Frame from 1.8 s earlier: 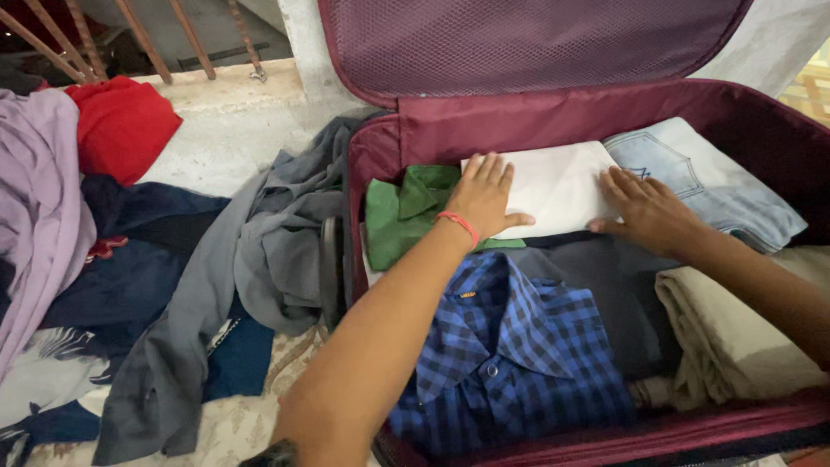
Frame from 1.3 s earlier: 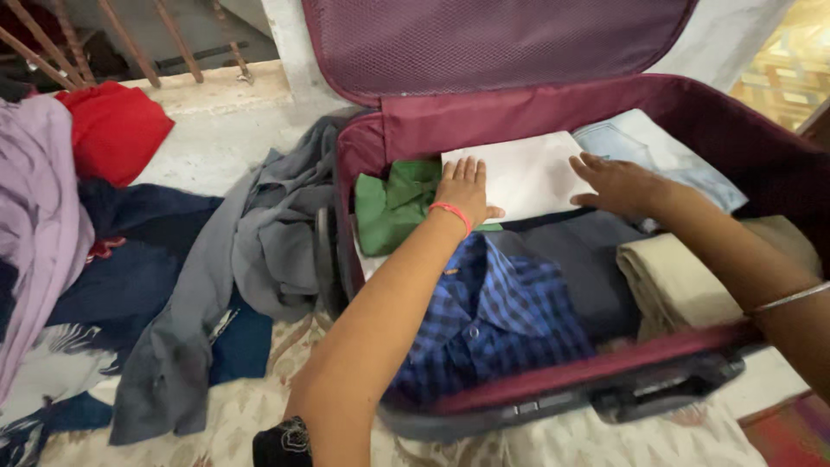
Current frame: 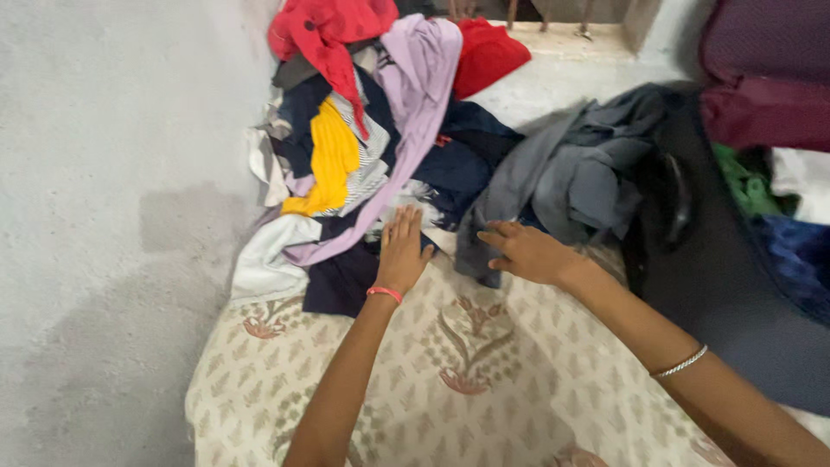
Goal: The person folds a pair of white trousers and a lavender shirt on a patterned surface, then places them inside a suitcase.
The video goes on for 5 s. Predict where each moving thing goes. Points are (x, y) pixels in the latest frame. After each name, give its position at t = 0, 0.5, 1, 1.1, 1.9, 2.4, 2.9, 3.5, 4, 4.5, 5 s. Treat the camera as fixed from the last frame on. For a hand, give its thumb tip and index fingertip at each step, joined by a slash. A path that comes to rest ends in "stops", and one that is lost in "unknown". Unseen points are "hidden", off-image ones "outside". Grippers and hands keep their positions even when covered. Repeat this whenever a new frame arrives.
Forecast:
lavender long-sleeved shirt: (418, 84) (430, 96) (431, 130) (434, 158) (466, 251) (551, 272) (482, 272) (483, 273) (503, 262) (498, 253) (495, 250)
left hand: (431, 249)/(416, 210) (408, 250)/(391, 221) (408, 247)/(387, 213) (407, 246)/(389, 208) (552, 328)/(557, 300) (494, 276)/(481, 255) (348, 248)/(335, 216) (387, 261)/(395, 241) (349, 247)/(340, 231) (348, 245)/(343, 238) (391, 266)/(390, 259)
right hand: (493, 266)/(482, 233) (432, 170)/(432, 142) (434, 204)/(435, 202) (441, 232)/(443, 227) (525, 268)/(519, 243) (643, 269)/(628, 252) (571, 248)/(595, 220) (499, 352)/(491, 308) (610, 167)/(612, 158) (543, 287)/(541, 272) (621, 224)/(621, 208)

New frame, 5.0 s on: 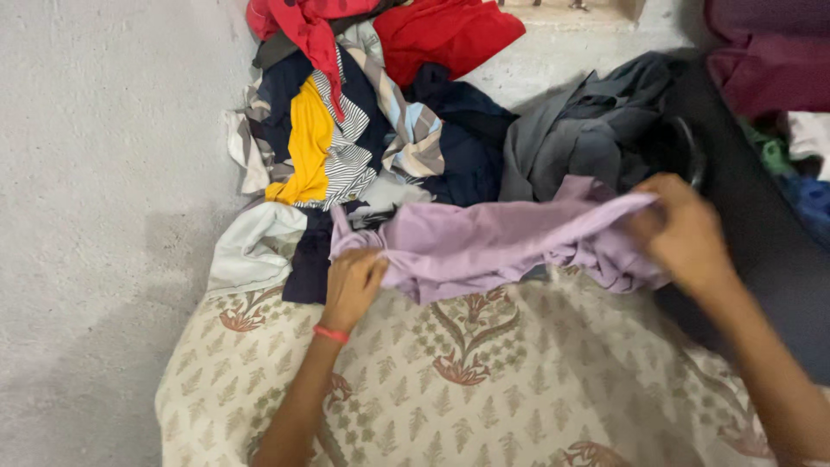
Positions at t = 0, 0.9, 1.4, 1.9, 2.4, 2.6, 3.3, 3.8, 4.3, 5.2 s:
lavender long-sleeved shirt: (499, 243) (487, 256) (496, 259) (509, 268) (507, 321) (484, 170) (458, 318) (471, 321) (450, 315) (436, 323)
left hand: (390, 262)/(388, 254) (391, 242)/(388, 235) (418, 255)/(409, 269) (477, 287)/(469, 272) (461, 236)/(457, 221) (393, 95)/(390, 88) (339, 251)/(346, 249) (235, 257)/(200, 247) (318, 269)/(317, 262) (293, 298)/(289, 326)
right hand: (637, 213)/(636, 197) (565, 274)/(566, 237) (563, 275)/(563, 239) (559, 276)/(561, 245) (556, 277)/(558, 281) (568, 159)/(583, 161) (596, 332)/(573, 309) (406, 267)/(405, 237) (404, 267)/(399, 256) (393, 232)/(392, 216)

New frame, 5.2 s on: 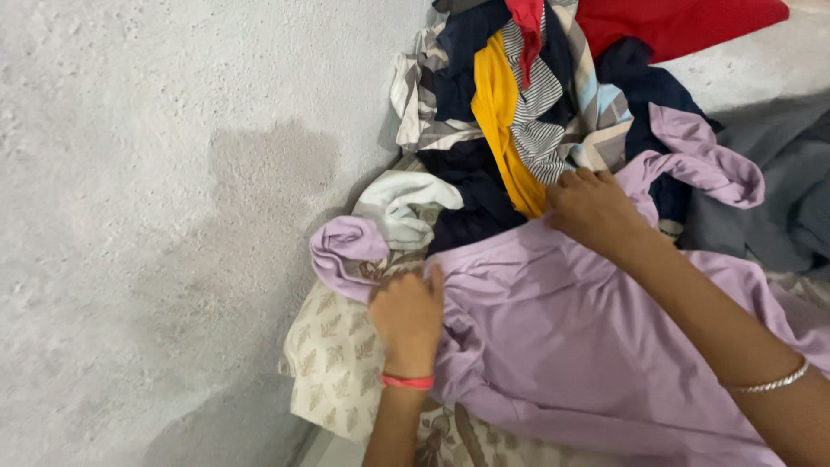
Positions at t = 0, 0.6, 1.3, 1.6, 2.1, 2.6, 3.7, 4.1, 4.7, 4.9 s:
lavender long-sleeved shirt: (590, 340) (562, 298) (552, 309) (546, 303) (571, 294) (585, 333) (586, 307) (620, 313) (587, 300) (576, 295)
left hand: (431, 265)/(415, 292) (369, 272)/(354, 259) (517, 186)/(512, 164) (516, 183)/(513, 158) (457, 83)/(440, 72) (528, 193)/(556, 176) (457, 170)/(462, 138) (428, 190)/(421, 176) (407, 169)/(409, 163) (374, 157)/(375, 149)
right hand: (552, 221)/(556, 203) (463, 160)/(462, 144) (680, 268)/(678, 243) (706, 283)/(709, 261) (762, 260)/(751, 259) (774, 352)/(763, 311) (778, 272)/(808, 240) (473, 317)/(467, 298) (399, 262)/(396, 247) (370, 251)/(364, 240)

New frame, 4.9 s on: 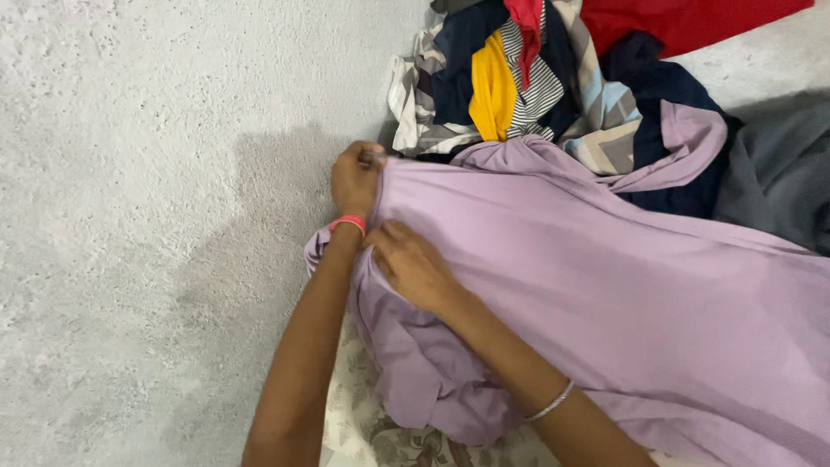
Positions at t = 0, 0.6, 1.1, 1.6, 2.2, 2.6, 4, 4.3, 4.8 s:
lavender long-sleeved shirt: (597, 298) (595, 290) (628, 295) (608, 284) (612, 373) (583, 365) (580, 378) (561, 362) (592, 376)
left hand: (382, 161)/(382, 153) (366, 189)/(366, 184) (501, 249)/(503, 239) (490, 374)/(509, 335) (515, 267)/(528, 249) (526, 169)/(525, 162) (435, 200)/(439, 208) (421, 213)/(435, 216) (398, 194)/(415, 201)
right hand: (378, 258)/(372, 246) (377, 315)/(375, 297) (552, 327)/(536, 312) outside outside outside (613, 229)/(620, 208) (608, 179)/(606, 167) (538, 282)/(521, 264)

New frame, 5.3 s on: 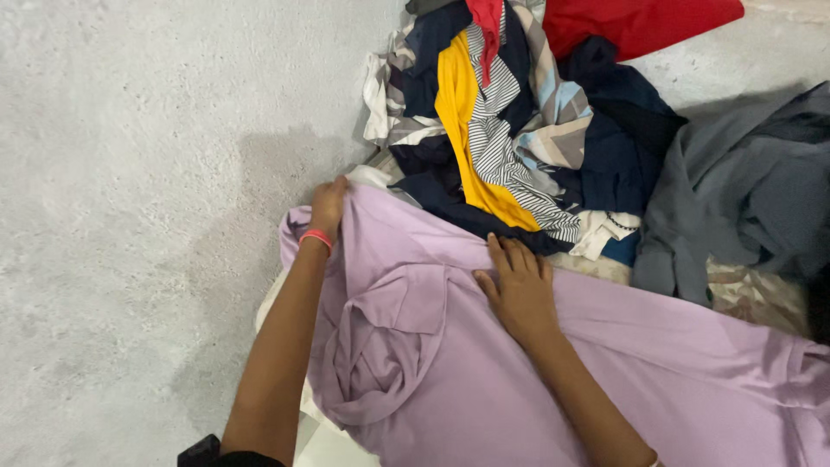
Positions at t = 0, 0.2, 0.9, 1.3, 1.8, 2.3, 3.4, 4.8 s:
lavender long-sleeved shirt: (545, 363) (547, 362) (537, 349) (533, 350) (551, 370) (538, 366) (523, 327) (509, 326)
left hand: (344, 175)/(350, 192) (358, 179)/(341, 194) (348, 178)/(330, 190) (331, 175)/(330, 187) (481, 238)/(477, 232) (470, 215)/(465, 212) (690, 322)/(718, 279) (715, 317)/(727, 289)
right hand: (475, 275)/(493, 234) (472, 278)/(492, 232) (496, 267)/(503, 239) (488, 271)/(497, 242) (621, 271)/(623, 267) (721, 301)/(743, 307) (760, 289)/(789, 271) (759, 284)/(765, 272)

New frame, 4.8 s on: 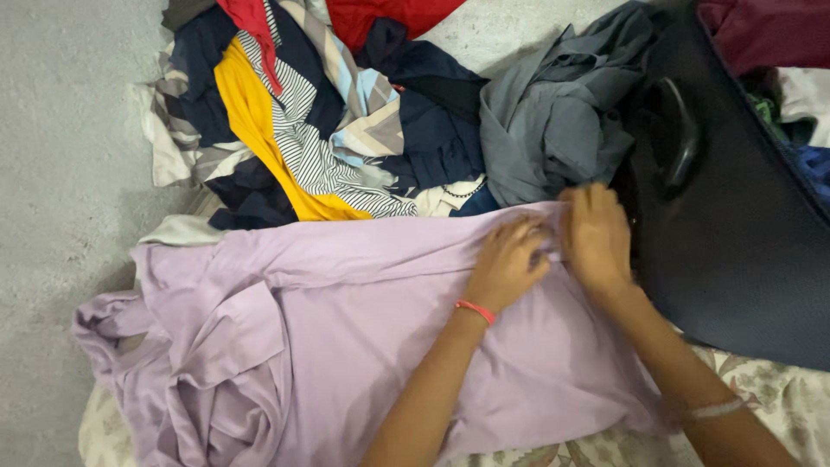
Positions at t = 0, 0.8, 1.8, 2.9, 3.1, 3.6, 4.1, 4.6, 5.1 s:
lavender long-sleeved shirt: (376, 337) (388, 342) (391, 328) (417, 347) (405, 347) (412, 333) (381, 322) (375, 321) (420, 323)
left hand: (545, 257)/(546, 230) (429, 213)/(426, 211) (427, 338)/(427, 306) (247, 344)/(255, 312) (228, 289)/(245, 269) (166, 257)/(163, 244) (167, 263)/(159, 260) (143, 248)/(122, 241) (270, 292)/(267, 283)
right hand: (567, 217)/(568, 205) (538, 273)/(521, 261) (574, 343)/(565, 296) (314, 338)/(278, 313) (469, 244)/(417, 244) (459, 311)/(434, 279) (298, 291)/(294, 237) (300, 288)/(290, 249) (541, 298)/(540, 272)

